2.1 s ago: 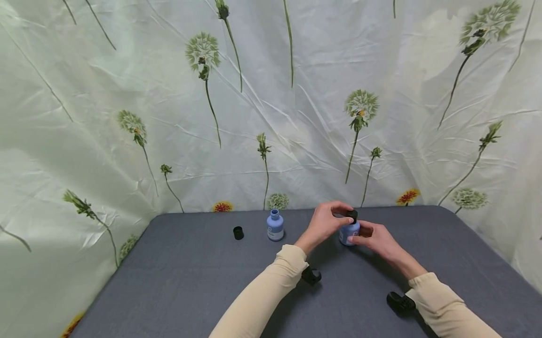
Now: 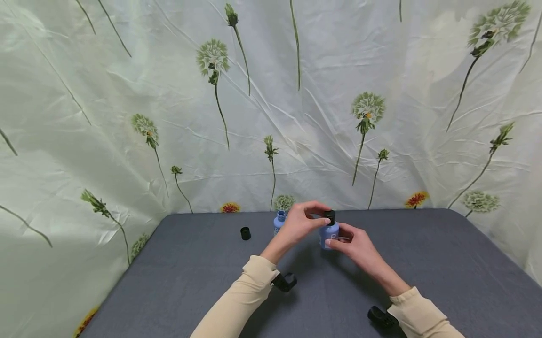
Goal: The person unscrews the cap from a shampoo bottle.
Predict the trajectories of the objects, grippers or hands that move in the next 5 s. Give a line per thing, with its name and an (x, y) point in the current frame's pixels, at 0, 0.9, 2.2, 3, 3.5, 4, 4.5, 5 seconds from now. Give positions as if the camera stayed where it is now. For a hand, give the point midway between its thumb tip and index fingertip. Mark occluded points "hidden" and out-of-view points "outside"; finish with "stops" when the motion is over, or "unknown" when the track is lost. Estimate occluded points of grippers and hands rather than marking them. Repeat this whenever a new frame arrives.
blue shampoo bottle: (329, 236) (316, 242) (315, 264) (318, 267) (317, 265) (319, 262) stops
black bottle cap: (329, 217) (315, 222) (312, 243) (313, 248) (314, 248) (310, 245) (307, 249) (306, 250)
left hand: (330, 217) (315, 223) (310, 243) (318, 248) (315, 247) (313, 245) (312, 251) (307, 251)
right hand: (326, 234) (312, 241) (311, 261) (311, 264) stops

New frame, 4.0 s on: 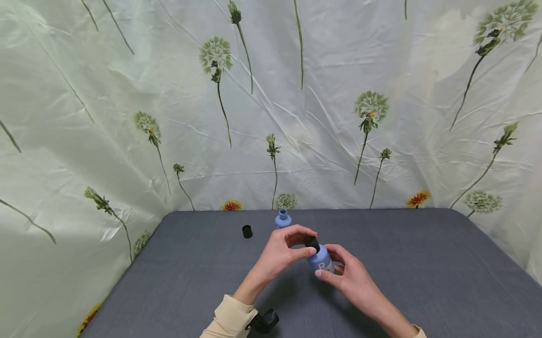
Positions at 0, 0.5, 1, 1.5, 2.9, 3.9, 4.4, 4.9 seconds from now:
left hand: (315, 244) (314, 250) (309, 250) stops

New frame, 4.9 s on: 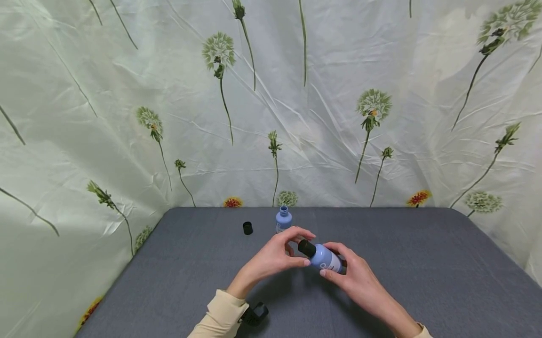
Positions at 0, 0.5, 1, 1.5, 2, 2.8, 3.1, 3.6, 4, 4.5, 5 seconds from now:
left hand: (312, 251) (309, 251) (308, 251) (311, 252) (309, 250) (310, 251) (309, 254) (306, 250) (304, 244) (303, 247) (300, 251)

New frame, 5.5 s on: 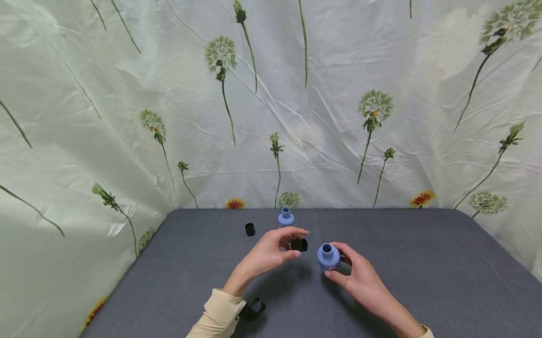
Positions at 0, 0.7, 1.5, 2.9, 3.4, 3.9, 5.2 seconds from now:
blue shampoo bottle: (329, 257) (331, 255) (335, 253) (350, 237) (356, 231) (365, 227) (375, 224)
black bottle cap: (299, 245) (297, 244) (296, 243) (319, 236) (328, 231) (334, 229) (347, 231)
left hand: (303, 246) (302, 249) (299, 247) (319, 236) (329, 233) (335, 232) (346, 233)
right hand: (324, 260) (325, 255) (329, 254) (347, 237) (353, 231) (362, 227) (373, 224)

